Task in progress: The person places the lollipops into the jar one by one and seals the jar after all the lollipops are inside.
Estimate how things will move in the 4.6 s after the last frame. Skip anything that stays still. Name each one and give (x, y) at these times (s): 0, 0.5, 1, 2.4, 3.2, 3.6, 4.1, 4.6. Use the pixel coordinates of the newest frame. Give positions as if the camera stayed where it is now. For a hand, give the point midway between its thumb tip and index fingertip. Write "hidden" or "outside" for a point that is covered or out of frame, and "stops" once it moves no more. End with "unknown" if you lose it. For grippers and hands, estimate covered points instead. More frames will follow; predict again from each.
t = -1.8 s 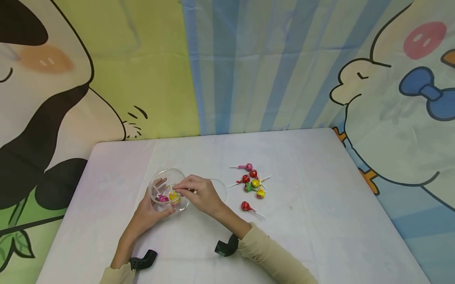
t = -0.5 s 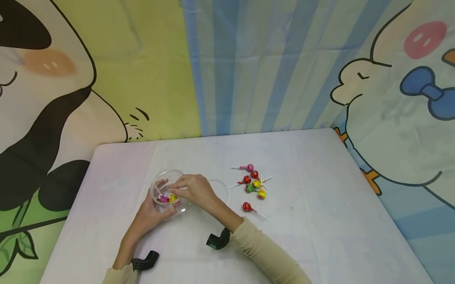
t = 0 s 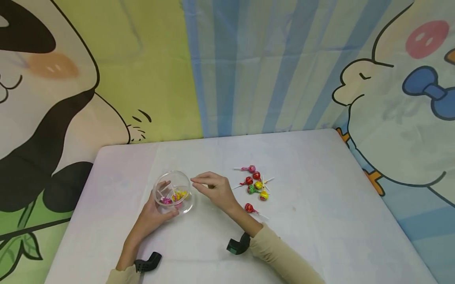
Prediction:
red lollipop: (250, 208) (250, 208) (250, 208) (251, 208) (250, 205) (233, 196) (207, 193) (183, 190)
right hand: (190, 184) (231, 207) (258, 210) (267, 215) (264, 201) (249, 192) (223, 188) (196, 184)

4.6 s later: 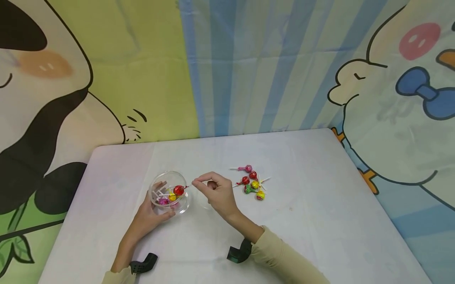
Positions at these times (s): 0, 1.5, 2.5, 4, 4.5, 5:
red lollipop: (180, 190) (171, 200) hidden hidden hidden hidden
right hand: (192, 184) (167, 194) (183, 198) (257, 174) (258, 177) (267, 188)

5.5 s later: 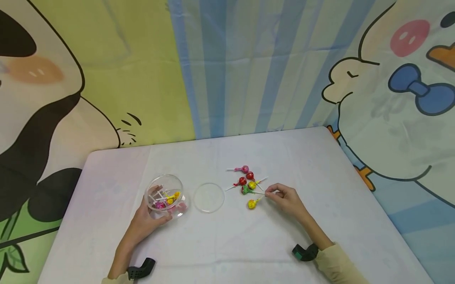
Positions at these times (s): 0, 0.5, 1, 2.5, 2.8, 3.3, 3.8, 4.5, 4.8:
yellow lollipop: (253, 204) (245, 194) (239, 196) (171, 194) (170, 194) (166, 195) (169, 200) (166, 204) (163, 206)
right hand: (265, 195) (261, 189) (256, 188) (182, 186) (180, 186) (170, 188) (166, 193) (162, 198) (161, 200)

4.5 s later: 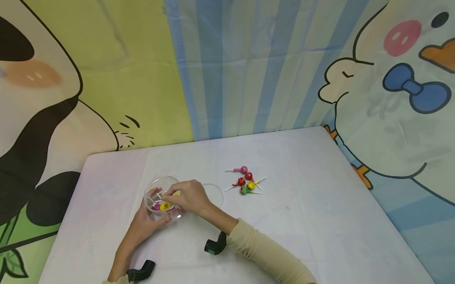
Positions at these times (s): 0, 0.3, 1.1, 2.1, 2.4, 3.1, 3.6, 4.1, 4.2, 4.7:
right hand: (161, 199) (161, 202) (160, 199) (245, 191) (265, 177) (263, 182) (264, 182) (263, 182) (263, 181) (265, 178)

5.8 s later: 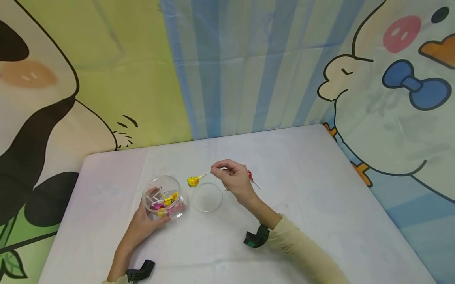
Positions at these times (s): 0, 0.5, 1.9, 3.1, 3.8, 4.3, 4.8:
yellow lollipop: (194, 181) (170, 187) (168, 197) (167, 204) stops
right hand: (210, 171) (182, 175) (168, 184) (161, 197) (161, 197) (182, 190) (237, 203)

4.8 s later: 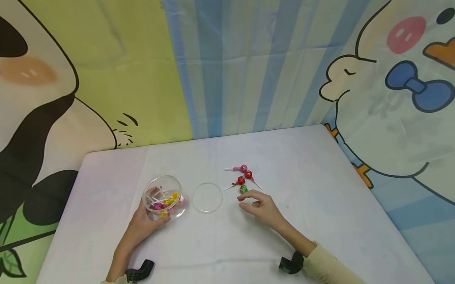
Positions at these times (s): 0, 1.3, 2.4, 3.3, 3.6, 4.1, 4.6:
green lollipop: (244, 189) (245, 192) (242, 192) (206, 187) (182, 190) (172, 193) (175, 193)
right hand: (237, 203) (258, 199) (254, 188) (220, 182) (195, 183) (175, 184) (171, 186)

